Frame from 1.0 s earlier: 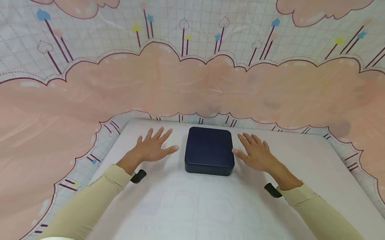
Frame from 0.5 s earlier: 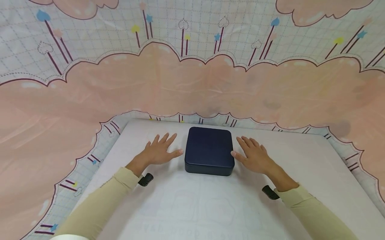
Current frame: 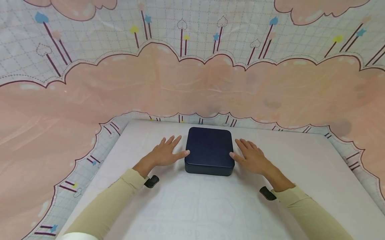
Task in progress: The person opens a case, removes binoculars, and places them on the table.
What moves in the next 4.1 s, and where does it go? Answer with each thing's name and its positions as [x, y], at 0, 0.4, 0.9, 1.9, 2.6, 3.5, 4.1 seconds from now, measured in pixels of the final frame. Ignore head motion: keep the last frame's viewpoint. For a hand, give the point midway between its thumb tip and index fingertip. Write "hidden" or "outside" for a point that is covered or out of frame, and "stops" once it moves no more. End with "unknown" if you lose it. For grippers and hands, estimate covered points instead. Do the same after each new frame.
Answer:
left hand: [180, 143] [182, 141] [184, 145] [185, 150] stops
right hand: [229, 146] [227, 146] [226, 147] [226, 153] stops

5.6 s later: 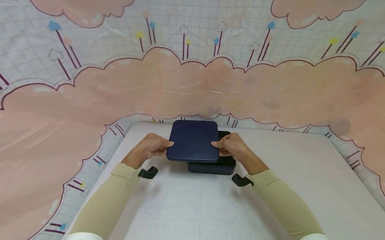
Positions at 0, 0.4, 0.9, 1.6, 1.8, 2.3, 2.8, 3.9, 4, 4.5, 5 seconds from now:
navy square case lid: [193, 140] [186, 140] [180, 140] [171, 141] [167, 144] [159, 150] [153, 152] [143, 163] [142, 164] stops
left hand: [168, 144] [160, 144] [156, 144] [145, 146] [142, 148] [133, 153] [126, 156] [116, 165] stops
right hand: [210, 145] [203, 145] [198, 145] [189, 147] [185, 149] [176, 154] [169, 160] [157, 176] [157, 176] [156, 176] [158, 173]

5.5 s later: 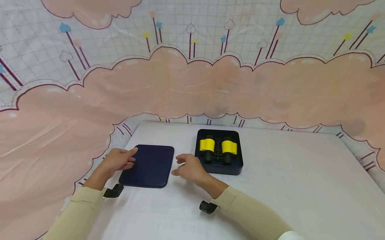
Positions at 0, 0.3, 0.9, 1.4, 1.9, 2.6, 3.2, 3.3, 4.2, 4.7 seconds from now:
left hand: [130, 152] [143, 149] [172, 145] [188, 144] [189, 147] [193, 152] stops
right hand: [170, 165] [176, 161] [199, 152] [213, 153] [218, 150] [211, 148] [206, 148] [206, 148] [211, 150] [212, 152]

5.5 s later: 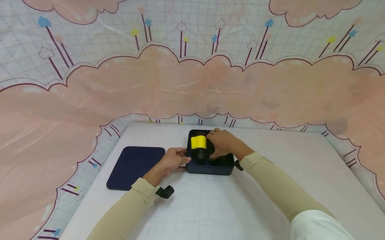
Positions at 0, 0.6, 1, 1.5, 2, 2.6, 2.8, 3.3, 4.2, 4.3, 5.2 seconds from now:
yellow and black binoculars: [209, 145] [211, 140] [214, 137] [220, 135] [229, 134] [236, 134] [239, 133] [246, 133] [262, 136] [263, 137] [268, 140]
right hand: [204, 149] [205, 143] [208, 140] [215, 137] [223, 137] [230, 137] [233, 137] [240, 137] [255, 140] [257, 141] [262, 144]

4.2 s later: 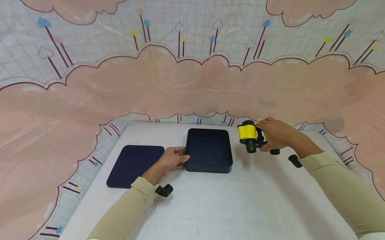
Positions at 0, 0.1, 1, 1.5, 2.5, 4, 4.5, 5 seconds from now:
yellow and black binoculars: [260, 135] [261, 136] [267, 139] [266, 143] [266, 146] [266, 150] stops
right hand: [253, 139] [255, 140] [260, 143] [260, 146] [259, 150] [259, 153] stops

